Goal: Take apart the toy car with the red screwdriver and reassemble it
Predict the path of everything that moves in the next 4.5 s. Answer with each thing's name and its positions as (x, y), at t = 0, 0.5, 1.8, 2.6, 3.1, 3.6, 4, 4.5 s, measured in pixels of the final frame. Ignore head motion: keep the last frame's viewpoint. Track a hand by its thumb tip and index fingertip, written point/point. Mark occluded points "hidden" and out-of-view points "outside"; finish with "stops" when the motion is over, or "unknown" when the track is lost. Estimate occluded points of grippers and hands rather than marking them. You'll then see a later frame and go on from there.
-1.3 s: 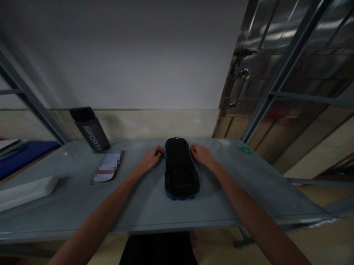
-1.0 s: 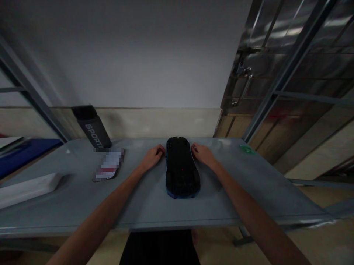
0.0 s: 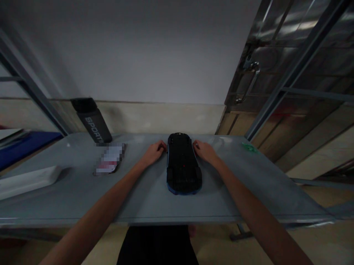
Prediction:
red screwdriver: hidden hidden hidden (196, 148) (196, 138) (197, 134) (195, 135) (195, 137)
left hand: (161, 149)/(166, 150) (162, 149)/(167, 149) (166, 147)/(168, 140) stops
right hand: (194, 145)/(193, 146) (194, 145)/(193, 146) (195, 153)/(193, 151) (195, 151)/(193, 150) (194, 140)/(194, 136) (195, 135)/(198, 129) (193, 138)/(195, 132) (189, 136)/(194, 134)

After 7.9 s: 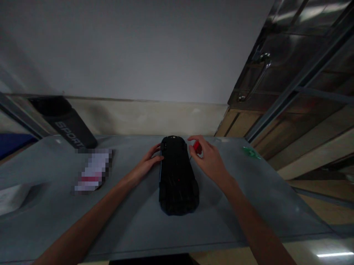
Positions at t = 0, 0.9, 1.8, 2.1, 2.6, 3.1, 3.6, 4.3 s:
right hand: (191, 147)/(187, 141) (191, 147)/(183, 143) (192, 147)/(186, 146) (190, 147)/(185, 147) stops

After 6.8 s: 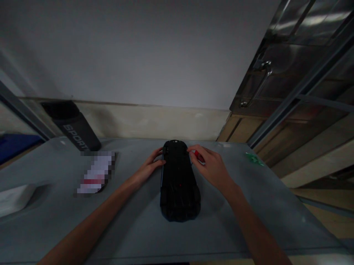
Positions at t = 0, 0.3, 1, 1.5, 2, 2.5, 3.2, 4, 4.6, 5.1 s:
red screwdriver: (197, 155) (197, 153) (197, 152) (197, 153) (198, 149) (170, 151) (162, 151) (166, 151) (168, 152) (165, 155)
right hand: (192, 153)/(186, 153) (192, 153)/(185, 152) (193, 153)/(186, 149) (194, 153)/(188, 149) (199, 148)/(194, 144) (166, 154)/(162, 153) (159, 153)/(162, 157) (163, 154)/(161, 155) (165, 157)/(161, 157) (162, 157)/(159, 158)

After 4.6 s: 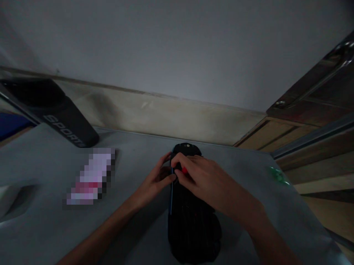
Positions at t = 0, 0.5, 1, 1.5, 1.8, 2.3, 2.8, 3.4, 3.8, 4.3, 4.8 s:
red screwdriver: (184, 170) (179, 173) (183, 169) (187, 164) (226, 173) (213, 174) (213, 177) (213, 177) (213, 177) (213, 177) hidden
black toy car chassis: (192, 205) (192, 205) (192, 205) (192, 205) (192, 205) (192, 205) (192, 205) (192, 205) (195, 209) (200, 232) (247, 214)
left hand: (177, 175)/(174, 152) (177, 176)/(175, 152) (177, 175)/(177, 153) (177, 173)/(176, 153) (176, 170)/(176, 151) (170, 158)/(173, 147) (169, 159)/(174, 150) (172, 164)/(176, 151) (179, 175)/(179, 150) (179, 177)/(177, 150) (177, 171)/(174, 149)
right hand: (178, 172)/(174, 172) (175, 173)/(170, 172) (175, 171)/(169, 172) (186, 165)/(181, 162) (218, 163)/(215, 164) (212, 161)/(206, 162) (211, 160)/(206, 159) (189, 139)/(187, 149) (197, 140)/(190, 143) (168, 198)/(169, 161) (247, 186)/(231, 169)

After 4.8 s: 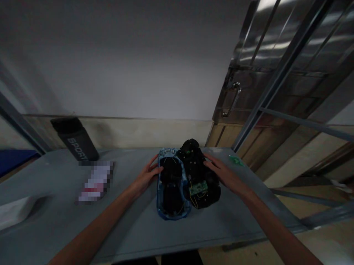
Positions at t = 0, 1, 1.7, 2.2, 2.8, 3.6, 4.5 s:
right hand: (201, 161)/(195, 157) (199, 165)/(195, 166) (200, 163)/(196, 168) (200, 162)/(197, 169) (200, 162)/(195, 167) stops

